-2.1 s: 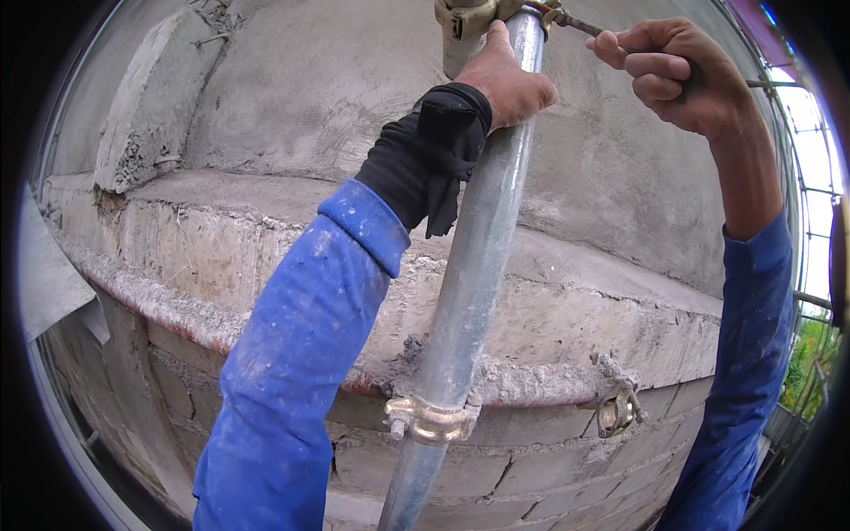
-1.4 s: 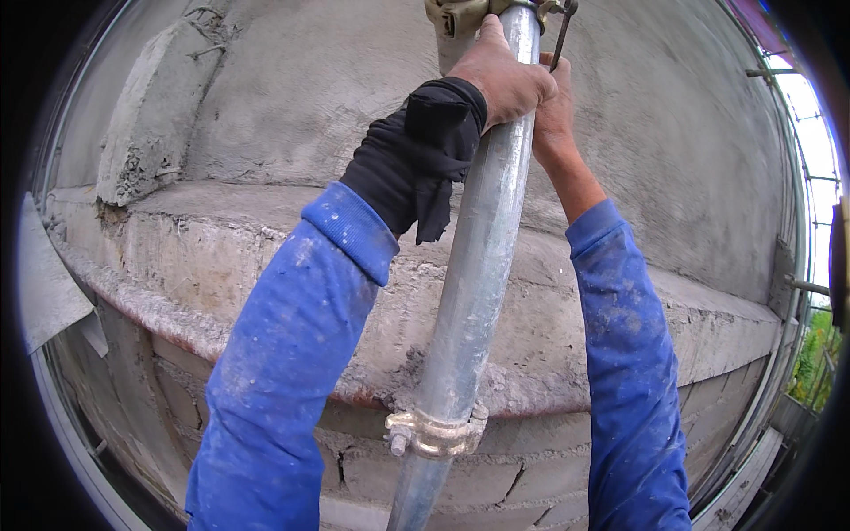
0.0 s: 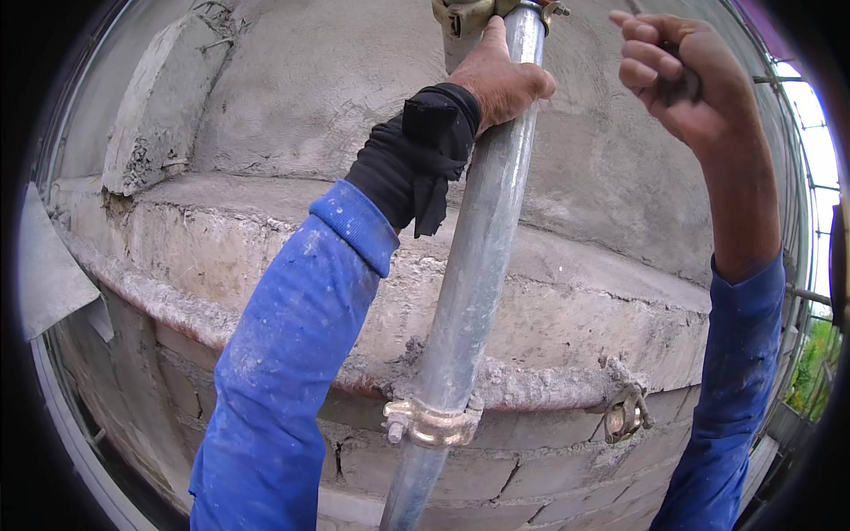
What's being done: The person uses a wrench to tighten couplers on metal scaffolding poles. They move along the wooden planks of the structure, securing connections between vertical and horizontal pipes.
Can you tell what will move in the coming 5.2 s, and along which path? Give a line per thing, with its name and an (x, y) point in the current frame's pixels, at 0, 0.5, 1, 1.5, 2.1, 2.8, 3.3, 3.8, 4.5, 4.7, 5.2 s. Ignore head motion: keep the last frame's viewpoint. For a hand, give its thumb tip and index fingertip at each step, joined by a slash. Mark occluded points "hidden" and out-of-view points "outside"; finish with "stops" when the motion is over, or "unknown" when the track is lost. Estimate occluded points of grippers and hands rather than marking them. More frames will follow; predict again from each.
metal wrench: (651, 33) (565, 69) (562, 44) (568, 77) (655, 39) (561, 60) (560, 52) (565, 58) (635, 17) (624, 57) (566, 66)
right hand: (649, 18)/(623, 19) (527, 81)/(546, 63) (515, 70)/(548, 53) (543, 89)/(553, 82) (627, 60)/(614, 47) (519, 74)/(547, 62) (520, 83)/(551, 67) (521, 91)/(550, 63) (656, 12)/(649, 14) (626, 50)/(615, 51) (545, 84)/(556, 65)

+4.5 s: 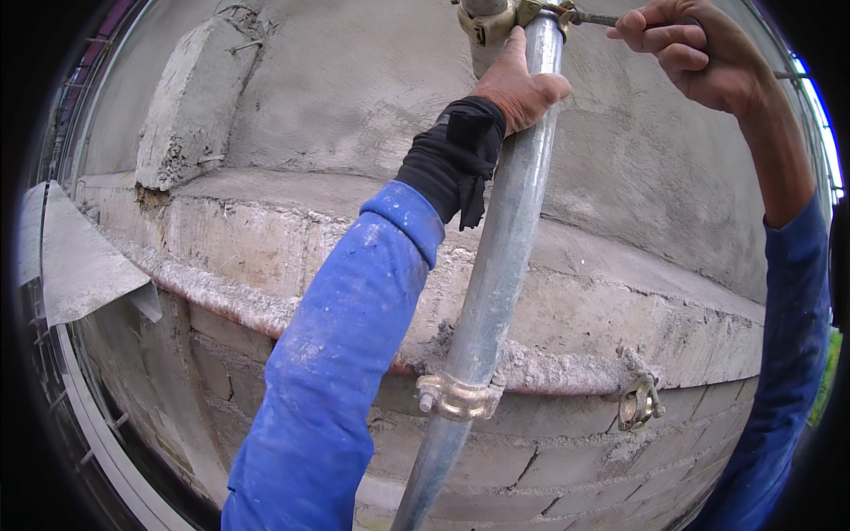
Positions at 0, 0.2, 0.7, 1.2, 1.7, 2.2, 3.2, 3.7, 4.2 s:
metal wrench: (632, 24) (625, 60) (574, 67) (570, 51) (625, 45) (570, 67) (614, 81) (571, 62) (572, 73)
left hand: (562, 93)/(509, 34) (554, 89)/(500, 32) (554, 91)/(506, 35) (561, 89)/(514, 34) (554, 94)/(500, 36) (556, 91)/(503, 31) (555, 88)/(502, 34) (557, 87)/(515, 37) (543, 86)/(492, 30)
right hand: (652, 18)/(645, 20) (626, 54)/(617, 54) (554, 85)/(565, 66) (541, 78)/(562, 60) (620, 42)/(602, 42) (552, 89)/(558, 69) (609, 101)/(602, 88) (547, 84)/(561, 62) (564, 82)/(554, 76)

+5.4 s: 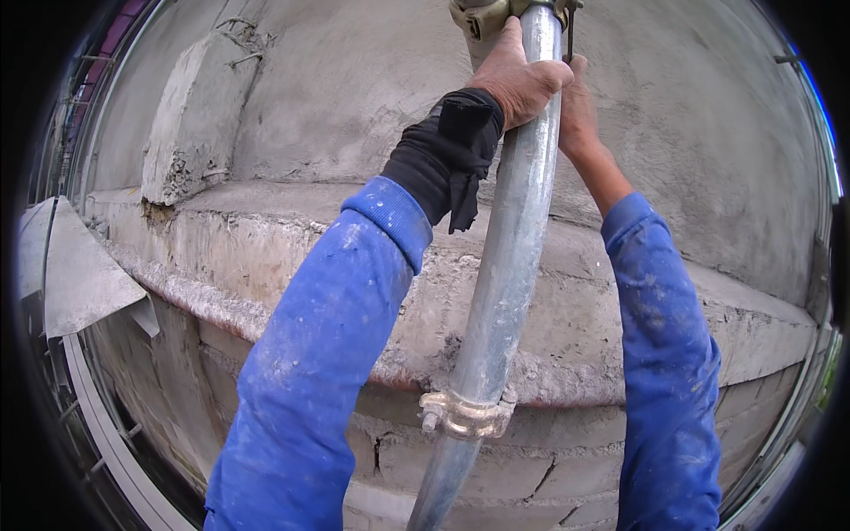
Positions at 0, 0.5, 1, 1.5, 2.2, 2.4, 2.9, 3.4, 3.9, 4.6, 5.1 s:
metal wrench: (570, 50) (638, 40) (562, 65) (563, 44) (562, 53) (559, 50) (608, 36) (565, 63) (566, 53) (620, 55) (561, 56)
right hand: (536, 83)/(558, 66) (620, 66)/(606, 60) (523, 87)/(547, 72) (532, 77)/(555, 56) (555, 90)/(565, 61) (553, 86)/(561, 59) (623, 46)/(598, 41) (543, 96)/(548, 76) (543, 83)/(556, 66) (603, 81)/(603, 62) (543, 91)/(553, 67)

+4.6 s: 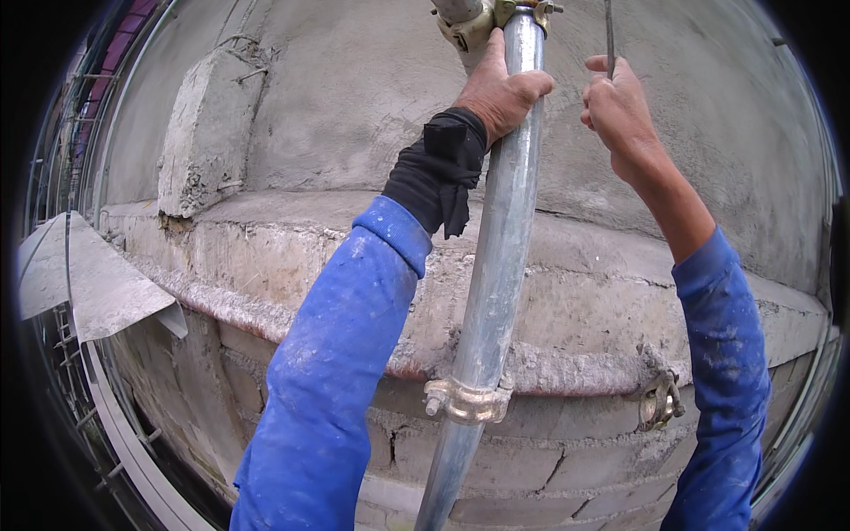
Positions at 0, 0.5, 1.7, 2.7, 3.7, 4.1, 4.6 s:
metal wrench: (611, 56) (558, 59) (608, 46) (559, 51) (573, 54) (583, 57) (558, 56)
right hand: (595, 84)/(596, 63) (543, 94)/(552, 70) (606, 54)/(590, 54) (534, 77)/(552, 56) (561, 61)/(562, 71) (572, 85)/(570, 75) (546, 79)/(551, 63)

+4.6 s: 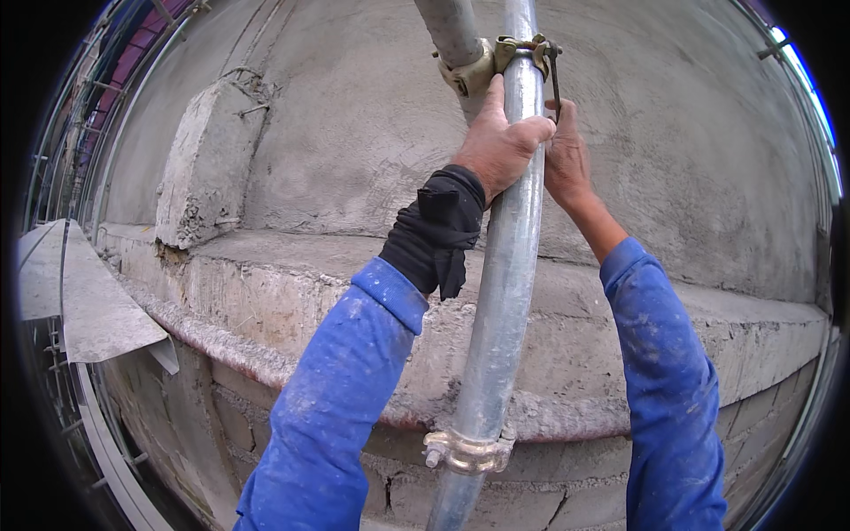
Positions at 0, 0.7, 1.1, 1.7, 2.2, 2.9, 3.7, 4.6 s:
metal wrench: (556, 100) (561, 106) (559, 92) hidden hidden hidden outside outside
left hand: (551, 126)/(514, 85) (552, 188)/(507, 163) (530, 211)/(490, 186) (539, 206)/(494, 177) (537, 225)/(493, 194) outside unknown
right hand: (544, 124)/(550, 107) (558, 119)/(537, 143) (551, 87)/(551, 113) (623, 38)/(622, 49) (695, 525)/(684, 514) outside outside unknown

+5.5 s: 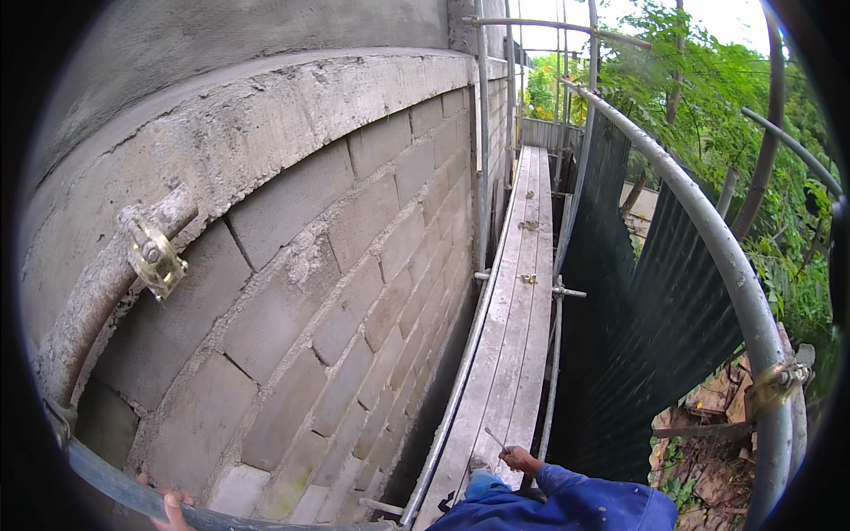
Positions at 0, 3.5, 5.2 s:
metal wrench: (499, 443) (519, 398) (581, 366)
left hand: (168, 494)/(145, 478) (264, 513)/(238, 525) (437, 323)/(434, 326)
right hand: (503, 458)/(501, 460) (522, 406)/(525, 414) (575, 373)/(573, 375)

